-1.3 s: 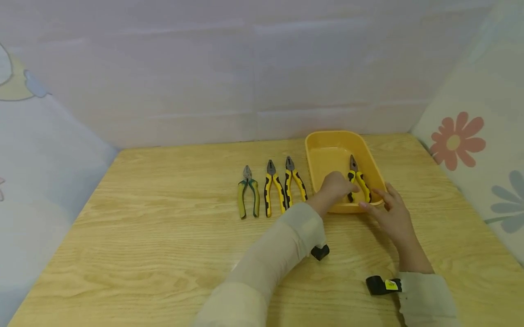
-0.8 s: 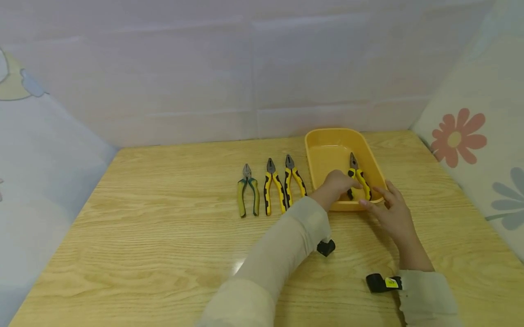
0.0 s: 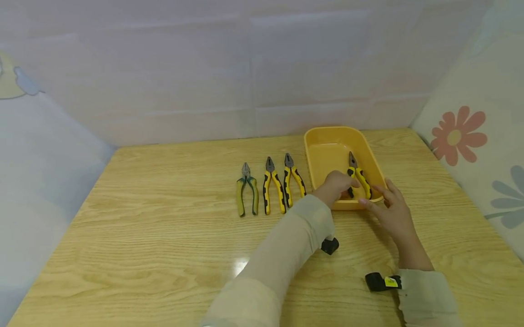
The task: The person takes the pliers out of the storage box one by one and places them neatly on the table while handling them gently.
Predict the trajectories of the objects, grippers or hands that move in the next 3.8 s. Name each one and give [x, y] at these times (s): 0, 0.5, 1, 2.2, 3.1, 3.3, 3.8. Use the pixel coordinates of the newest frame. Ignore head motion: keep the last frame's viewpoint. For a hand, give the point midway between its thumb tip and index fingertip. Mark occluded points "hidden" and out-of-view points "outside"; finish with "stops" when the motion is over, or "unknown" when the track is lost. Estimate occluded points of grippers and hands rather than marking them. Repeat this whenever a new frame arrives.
yellow and black needle-nose pliers: [355, 171] [355, 171] [355, 170] [353, 162] [347, 152] [347, 153] [334, 157]
left hand: [361, 184] [362, 187] [361, 188] [355, 182] [352, 176] [351, 178] [339, 183]

